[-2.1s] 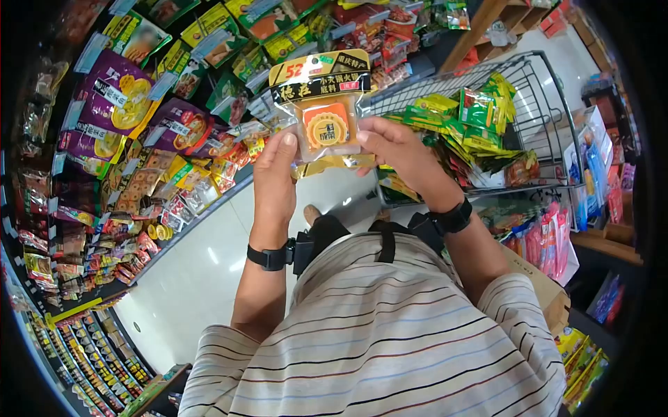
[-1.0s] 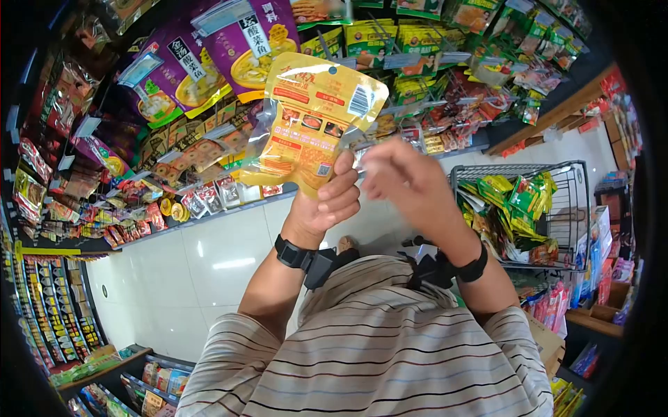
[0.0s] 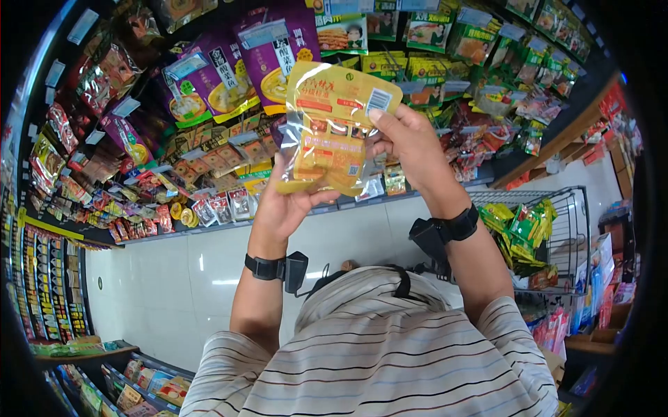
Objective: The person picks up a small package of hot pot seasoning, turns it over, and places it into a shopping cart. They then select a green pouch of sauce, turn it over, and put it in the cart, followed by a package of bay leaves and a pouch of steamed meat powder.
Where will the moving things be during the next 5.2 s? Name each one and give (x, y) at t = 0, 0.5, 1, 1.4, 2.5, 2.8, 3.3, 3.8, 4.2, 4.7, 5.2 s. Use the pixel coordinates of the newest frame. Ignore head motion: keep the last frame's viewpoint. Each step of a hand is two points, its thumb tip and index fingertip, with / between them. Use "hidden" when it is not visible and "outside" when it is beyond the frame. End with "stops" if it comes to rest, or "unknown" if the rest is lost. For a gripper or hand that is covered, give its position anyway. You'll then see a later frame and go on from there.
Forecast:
gold and clear hot pot seasoning package: (332, 129) (366, 127) (330, 115) (193, 84) outside outside outside outside hidden hidden hidden
left hand: (282, 156)/(315, 145) (357, 145)/(404, 147) (309, 98)/(341, 103) (159, 77)/(205, 62) outside outside outside outside (253, 35)/(253, 22) (432, 178)/(429, 179) (474, 227)/(467, 226)
right hand: (375, 113)/(361, 110) (412, 105)/(388, 109) (342, 55)/(316, 66) (231, 4)/(218, 17) unknown

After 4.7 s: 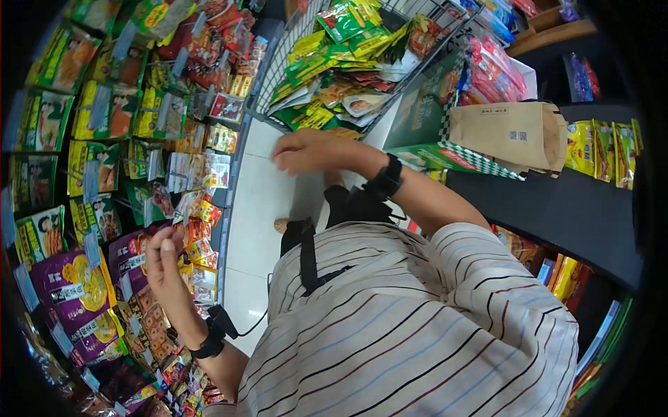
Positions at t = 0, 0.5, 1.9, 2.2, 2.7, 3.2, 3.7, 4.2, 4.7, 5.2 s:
left hand: (164, 242)/(169, 231) (250, 180)/(251, 177) (249, 220)/(254, 220) (252, 226)/(257, 227) (259, 228)/(265, 228) (265, 230)/(271, 231) (262, 223)/(268, 226) (266, 226)/(273, 226) (268, 232)/(275, 231) (270, 232)/(277, 232)
right hand: (280, 161)/(280, 167) (371, 121)/(368, 123) (316, 115)/(316, 118) (324, 129)/(327, 129) (317, 118)/(304, 113) (314, 129)/(310, 126) (317, 122)/(306, 116) (315, 114)/(300, 108) (313, 124)/(304, 122) (301, 108)/(302, 105)

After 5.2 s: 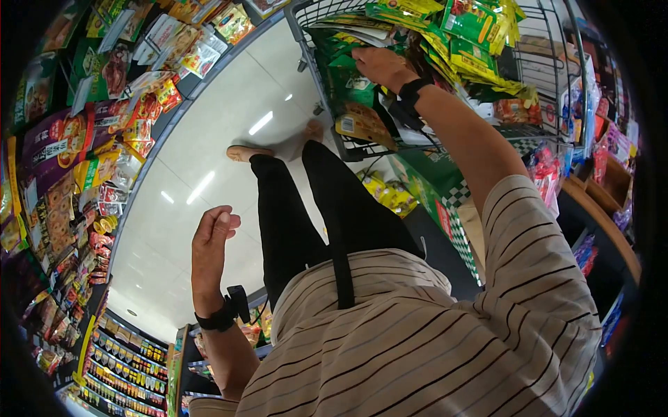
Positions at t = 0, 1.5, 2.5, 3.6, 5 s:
gold and clear hot pot seasoning package: (363, 124) (363, 124) (363, 124) (377, 100) (434, 82)
left hand: (224, 213)/(231, 210) (223, 209)/(231, 206) (229, 206)/(235, 203) (233, 203)/(239, 201) (251, 206)/(254, 203)
right hand: (356, 63)/(359, 59) (358, 77)/(364, 87) (356, 93)/(355, 82) (420, 96)/(412, 89) (465, 93)/(457, 77)

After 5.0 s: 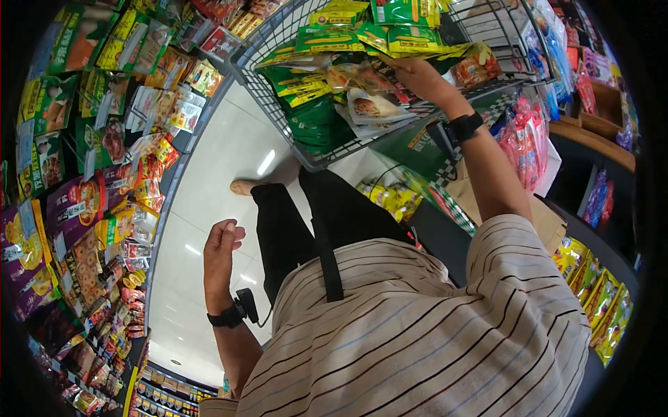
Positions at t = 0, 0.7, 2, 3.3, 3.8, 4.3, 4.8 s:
left hand: (229, 224)/(236, 223) (227, 225)/(234, 224) (210, 223)/(218, 224) (211, 220)/(218, 222) (212, 220)/(219, 221) (212, 221)/(219, 222) (210, 225)/(217, 226)
right hand: (394, 73)/(384, 62) (357, 102)/(349, 97) (319, 135)/(322, 131) (316, 120)/(318, 107) (317, 123)/(320, 119) (310, 121)/(315, 114) (308, 112)/(308, 109)

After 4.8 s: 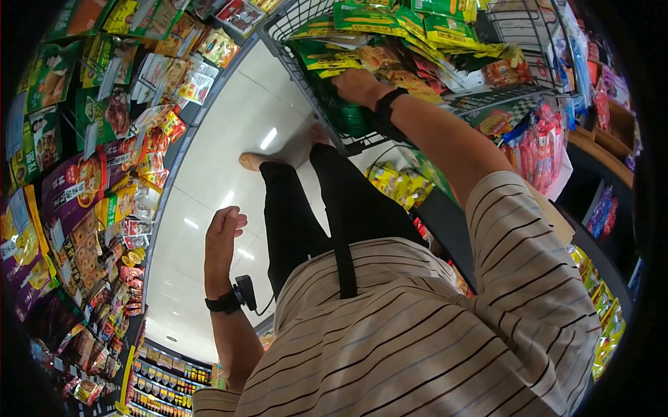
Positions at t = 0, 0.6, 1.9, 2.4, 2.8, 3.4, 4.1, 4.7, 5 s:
green sauce pouch: (347, 106) (387, 124) (166, 236) (149, 296) (134, 357) (148, 350) (155, 343) (168, 284) (217, 214)
left hand: (233, 209)/(238, 209) (242, 178)/(239, 153) (138, 281)/(145, 250) (151, 319)/(141, 285) (154, 364)/(140, 333) (144, 349)/(132, 328) (124, 349)/(116, 332) (155, 301)/(155, 278) (214, 245)/(215, 228)
right hand: (341, 91)/(340, 88) (392, 86)/(370, 79) (263, 204)/(234, 177) (218, 281)/(212, 248) (156, 363)/(144, 334) (161, 363)/(150, 343) (176, 340)/(175, 321) (194, 279)/(188, 267) (244, 210)/(238, 209)

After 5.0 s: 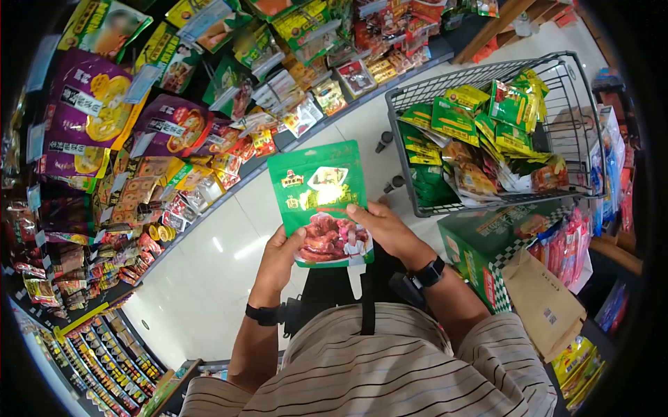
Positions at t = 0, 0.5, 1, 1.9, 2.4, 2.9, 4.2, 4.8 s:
green sauce pouch: (323, 204) (356, 183) (381, 176) (345, 154) (311, 136) (285, 144) (265, 129) (256, 118)
left hand: (301, 231)/(306, 219) (335, 208)/(340, 199) (358, 195)/(363, 189) (327, 177)/(332, 170) (296, 157)/(303, 154) (265, 148)/(273, 148) (223, 132)/(237, 131) (221, 122)/(233, 122)
right hand: (351, 208)/(338, 210) (384, 190)/(371, 193) (408, 181)/(393, 181) (373, 152)/(361, 154) (334, 134)/(328, 136) (306, 136)/(302, 141) (284, 122)/(281, 126) (273, 111)/(272, 115)

